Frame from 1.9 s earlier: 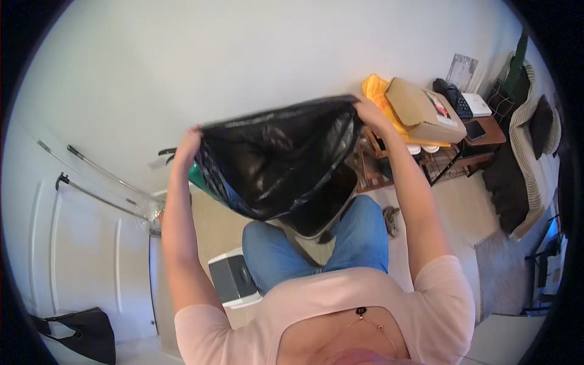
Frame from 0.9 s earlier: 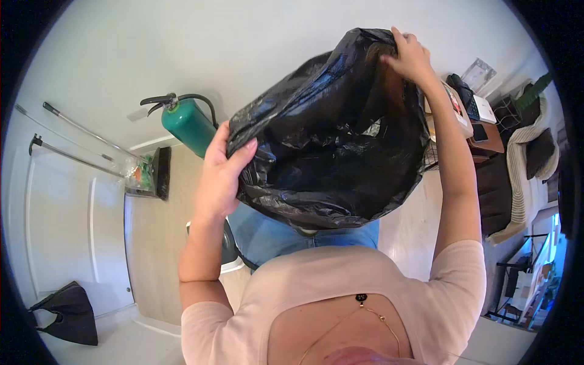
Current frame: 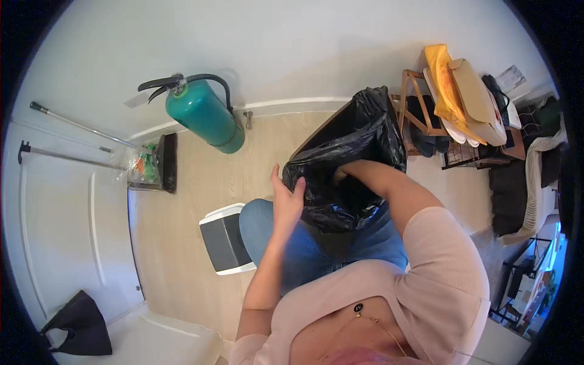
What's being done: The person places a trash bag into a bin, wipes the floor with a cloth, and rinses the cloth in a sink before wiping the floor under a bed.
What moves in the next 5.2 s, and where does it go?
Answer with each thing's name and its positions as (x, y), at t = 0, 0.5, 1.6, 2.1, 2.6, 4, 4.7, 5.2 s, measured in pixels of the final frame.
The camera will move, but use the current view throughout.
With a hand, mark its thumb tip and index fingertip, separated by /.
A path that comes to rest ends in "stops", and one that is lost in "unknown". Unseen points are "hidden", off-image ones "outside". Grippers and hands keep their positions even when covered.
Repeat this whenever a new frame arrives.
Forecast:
black trash bag: (347, 164) (345, 165) (348, 163) (352, 161) (340, 154) (364, 197) stops
gray and white bin lid: (226, 240) (226, 240) (226, 240) (226, 240) (226, 240) (179, 201) (339, 138) (338, 138)
left hand: (301, 179)/(275, 164) (291, 162)/(278, 143) (270, 145)/(265, 144) (328, 235)/(330, 229) (306, 202)/(304, 186) (192, 258)/(190, 253) (313, 180)/(298, 166) (267, 165)/(262, 159)
right hand: (343, 172)/(346, 173) (329, 174)/(334, 175) (388, 116)/(386, 115) (404, 158)/(405, 152) (395, 152)/(396, 147) (388, 134)/(396, 115) (393, 123)/(384, 121) (396, 126)/(390, 123)

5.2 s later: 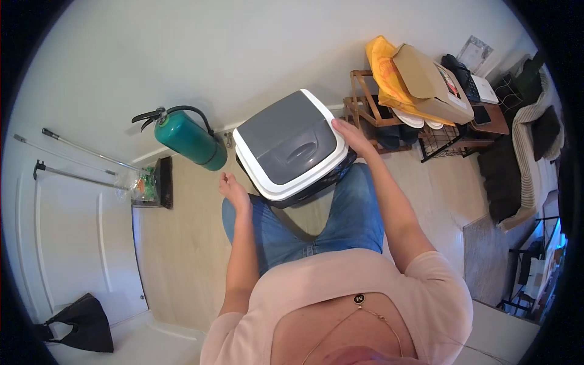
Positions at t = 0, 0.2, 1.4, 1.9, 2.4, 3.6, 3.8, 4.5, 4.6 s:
black trash bag: (315, 190) (315, 187) (312, 148) (310, 145) (280, 130) stops
brown trash bin: (306, 197) (307, 195) (312, 156) (310, 155) (307, 148) stops
gray and white bin lid: (290, 144) (289, 143) (310, 101) stops
beige cleaning cloth: hidden hidden (387, 185) (387, 185) (387, 185) (378, 192) (396, 185) (283, 190) (229, 176)
left hand: (231, 173)/(230, 170) (252, 176)/(246, 168) (274, 146)/(278, 146) (264, 136)/(265, 133) (266, 139)/(257, 136) (241, 174)/(224, 161) (239, 168)/(227, 157) (267, 160)/(276, 154) (216, 168)/(213, 157)
right hand: (332, 123)/(335, 122) (331, 126)/(331, 124) (349, 139)/(350, 139) (361, 126)/(352, 129) (366, 129)/(362, 130) (373, 204)/(375, 206) (403, 181)/(405, 179) (311, 182)/(302, 173) (302, 156)/(294, 149)

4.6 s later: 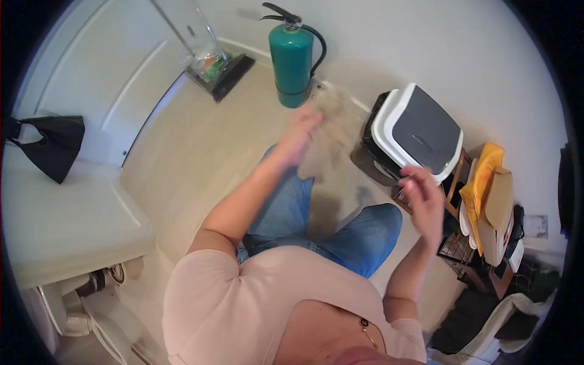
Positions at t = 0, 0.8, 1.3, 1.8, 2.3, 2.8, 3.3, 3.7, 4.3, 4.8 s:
beige cleaning cloth: (326, 132) (305, 117) (271, 149) (240, 131) (240, 113) (198, 128) (226, 110) (153, 160) (136, 172) (149, 132)
left hand: (320, 114)/(323, 102) (315, 126)/(310, 115) (270, 159)/(263, 149) (237, 130)/(234, 128) unknown
right hand: (407, 184)/(405, 171) (416, 10)/outside (423, 10)/outside (403, 1)/outside (236, 129)/(240, 116) (205, 140)/(202, 136) (226, 120)/(227, 110) (154, 163)/(153, 161) (139, 175)/(136, 174) (145, 137)/(146, 130)

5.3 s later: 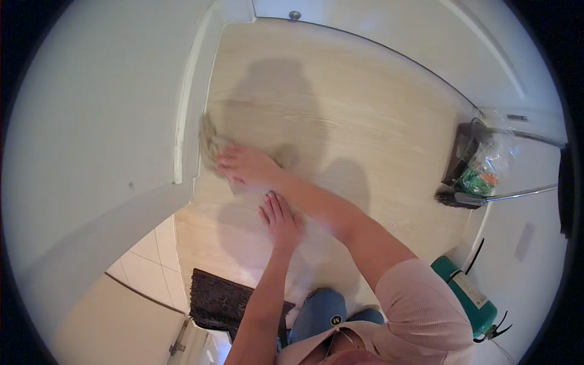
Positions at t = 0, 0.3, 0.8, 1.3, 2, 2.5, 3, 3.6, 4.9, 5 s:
beige cleaning cloth: (224, 153) (376, 126) (321, 219) (192, 250) (228, 231) (341, 209) (388, 217) (345, 208) (390, 276) (387, 277)
left hand: (298, 213)/(277, 196) (298, 214)/(277, 196) (356, 245)/(346, 220) (204, 241)/(189, 234) (247, 225)/(234, 212) (355, 222)/(347, 209) (323, 232)/(305, 222) stops
right hand: (231, 175)/(218, 166) (364, 140)/(371, 122) (368, 244)/(387, 230) unknown

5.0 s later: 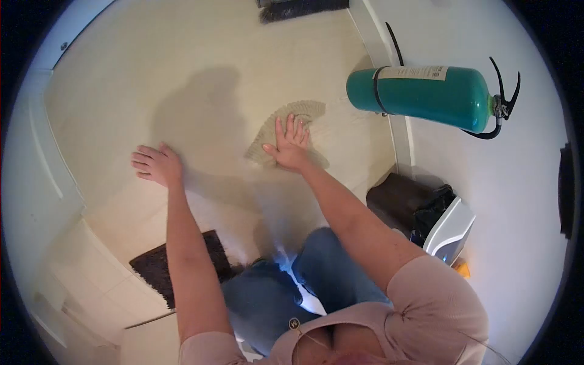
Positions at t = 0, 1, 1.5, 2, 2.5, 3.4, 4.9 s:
beige cleaning cloth: (287, 132) (199, 253) (221, 214) (257, 180) (216, 286) (224, 209) (235, 239)
dark shaggy bath mat: (169, 269) (198, 289) outside outside outside outside outside
left hand: (163, 145)/(139, 147) (241, 300)/(238, 306) outside outside outside outside outside
right hand: (264, 147)/(279, 120) (213, 254)/(199, 249) (217, 228)/(206, 212) (248, 191)/(248, 170) (224, 288)/(214, 288) (232, 227)/(221, 205) (243, 249)/(230, 244)

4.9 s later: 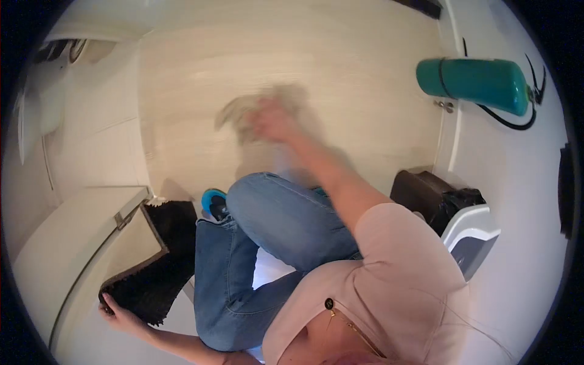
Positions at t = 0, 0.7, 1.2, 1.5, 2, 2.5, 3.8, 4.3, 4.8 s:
beige cleaning cloth: (255, 114) (326, 116) (382, 109) (380, 111) (379, 109) (377, 110) (371, 136) (347, 147) (367, 227)
dark shaggy bath mat: (155, 260) (146, 263) (64, 100) (88, 84) (185, 82) (191, 94) (227, 85) stops
left hand: (103, 293)/(106, 294) (80, 311)/(80, 308) unknown
right hand: (256, 130)/(248, 117) (327, 134)/(329, 113) (362, 107)/(381, 100) (362, 108)/(381, 100) (363, 109)/(381, 100) (362, 109)/(381, 100) (363, 144)/(368, 132) (340, 156)/(346, 140) (367, 236)/(375, 233)

